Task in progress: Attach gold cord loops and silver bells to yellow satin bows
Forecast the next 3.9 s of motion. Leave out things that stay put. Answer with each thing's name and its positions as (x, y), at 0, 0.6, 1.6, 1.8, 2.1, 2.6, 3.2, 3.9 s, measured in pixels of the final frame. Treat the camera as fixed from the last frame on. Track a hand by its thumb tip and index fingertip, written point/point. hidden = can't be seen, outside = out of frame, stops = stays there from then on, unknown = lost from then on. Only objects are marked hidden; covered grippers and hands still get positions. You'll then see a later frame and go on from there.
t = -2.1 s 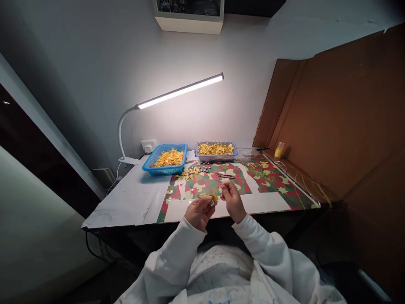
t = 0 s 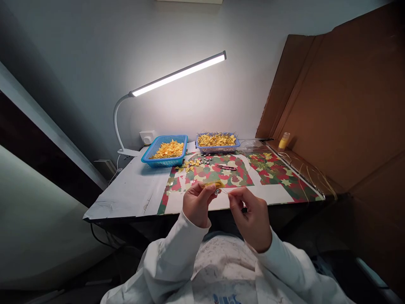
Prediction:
yellow satin bow with gold cord and silver bell: (217, 186) (219, 187) (221, 191) (221, 190) (221, 189) (221, 192) (223, 195) (227, 196)
left hand: (218, 185)/(212, 188) (219, 186)/(214, 190) (220, 188)/(214, 192) (219, 190)/(215, 193) (218, 189)/(215, 191) (220, 192)/(214, 194) (224, 193)/(218, 196) (227, 195)/(220, 196)

